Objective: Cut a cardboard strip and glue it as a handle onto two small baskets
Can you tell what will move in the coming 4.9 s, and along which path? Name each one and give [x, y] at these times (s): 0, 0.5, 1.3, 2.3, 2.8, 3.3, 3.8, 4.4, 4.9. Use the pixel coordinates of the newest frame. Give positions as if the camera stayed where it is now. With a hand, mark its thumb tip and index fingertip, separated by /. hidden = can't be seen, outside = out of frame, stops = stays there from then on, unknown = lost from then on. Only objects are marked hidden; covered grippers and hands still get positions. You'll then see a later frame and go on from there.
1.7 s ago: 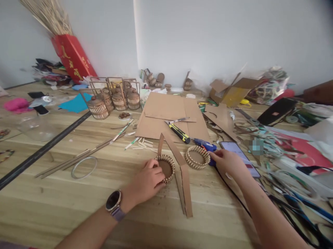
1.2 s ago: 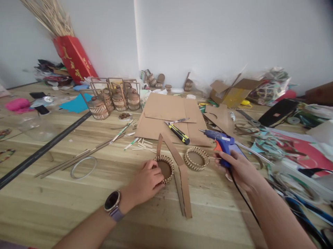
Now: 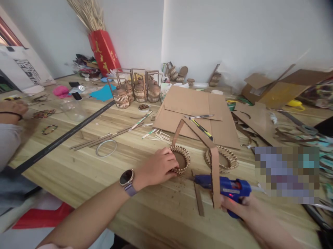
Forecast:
blue hot glue gun: [229, 188] [211, 196] hidden [206, 193] stops
right hand: [215, 192]/[213, 197] [203, 197]/[207, 202] unknown

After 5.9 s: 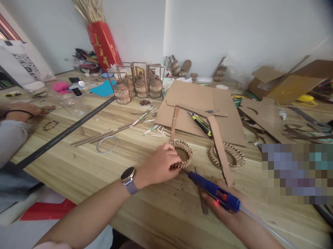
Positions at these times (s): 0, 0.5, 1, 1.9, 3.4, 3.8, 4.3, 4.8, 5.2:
blue hot glue gun: [215, 192] [216, 192] [214, 191] [216, 192] [216, 192] [222, 195] [224, 193] stops
right hand: [203, 191]/[210, 198] [203, 191]/[210, 199] [203, 190]/[212, 200] [204, 191]/[213, 200] [204, 190]/[211, 197] [205, 190]/[208, 196] [205, 188]/[214, 199] [206, 190]/[216, 200] [206, 189]/[217, 200]

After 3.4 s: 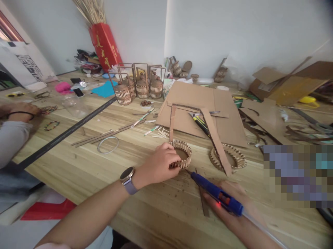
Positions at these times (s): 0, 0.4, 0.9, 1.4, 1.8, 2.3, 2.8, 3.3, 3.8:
blue hot glue gun: [217, 194] [223, 197] [225, 195] [225, 195] [226, 196] [227, 194] [226, 198] stops
left hand: [180, 168]/[177, 169] [183, 168]/[180, 170] [183, 169]/[182, 171] [182, 170]/[183, 170] [182, 170]/[182, 171] [182, 170]/[182, 170] stops

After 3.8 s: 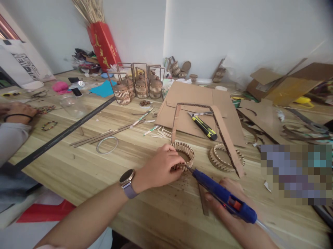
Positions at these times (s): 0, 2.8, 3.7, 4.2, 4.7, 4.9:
small striped basket with bent cardboard handle: [184, 156] [175, 151] [181, 155] [184, 158] stops
blue hot glue gun: [225, 196] [235, 200] [229, 201] [232, 200] stops
left hand: [182, 169]/[183, 169] [235, 248]/[230, 243] [181, 165]/[181, 164] [183, 170]/[185, 169] stops
right hand: [205, 190]/[217, 202] [215, 191]/[213, 190] [208, 197]/[209, 200] [209, 195]/[214, 206] [210, 195]/[215, 205] [210, 195]/[217, 205]

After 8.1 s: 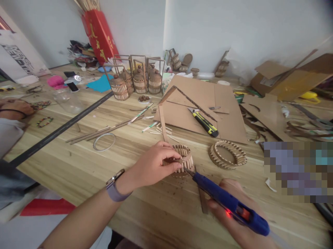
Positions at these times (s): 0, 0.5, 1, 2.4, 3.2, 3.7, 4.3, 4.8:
small striped basket with bent cardboard handle: [181, 160] [181, 160] [180, 159] [174, 146] stops
blue hot glue gun: [231, 203] [232, 202] [232, 202] [261, 202] [266, 197] stops
short narrow cardboard strip: [202, 195] [202, 195] [202, 195] [202, 195] [191, 169] [181, 158] [179, 156] [178, 154]
left hand: [180, 165]/[181, 164] [179, 164]/[181, 164] [180, 164]/[181, 165] [174, 156]/[176, 158] [170, 160]/[175, 160] [170, 160]/[171, 162] [177, 166]/[173, 161] [179, 162]/[172, 162]
right hand: [207, 198]/[218, 206] [209, 194]/[216, 207] [209, 195]/[217, 206] [275, 216]/[264, 207] [195, 168]/[190, 170] [185, 159]/[182, 159] [183, 155]/[180, 156] [181, 154]/[182, 156]

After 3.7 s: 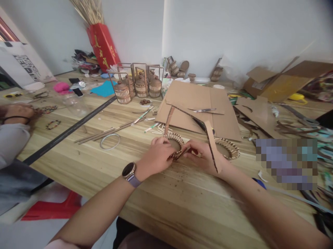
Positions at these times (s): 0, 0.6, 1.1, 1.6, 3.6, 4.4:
small striped basket with bent cardboard handle: [174, 144] [174, 144] [174, 144] [174, 143] [185, 155] [185, 155]
short narrow cardboard strip: [182, 153] [180, 151] [178, 150] [179, 150] [187, 168] [188, 167]
left hand: [171, 157]/[172, 159] [178, 162]/[174, 158] [179, 158]/[174, 158] [179, 156]/[174, 159] [189, 179]/[181, 171] [188, 171]/[183, 171]
right hand: [185, 154]/[182, 154] [183, 151]/[181, 152] [182, 150]/[182, 152] [182, 150]/[183, 152] [220, 191]/[217, 196] [191, 167]/[185, 169]

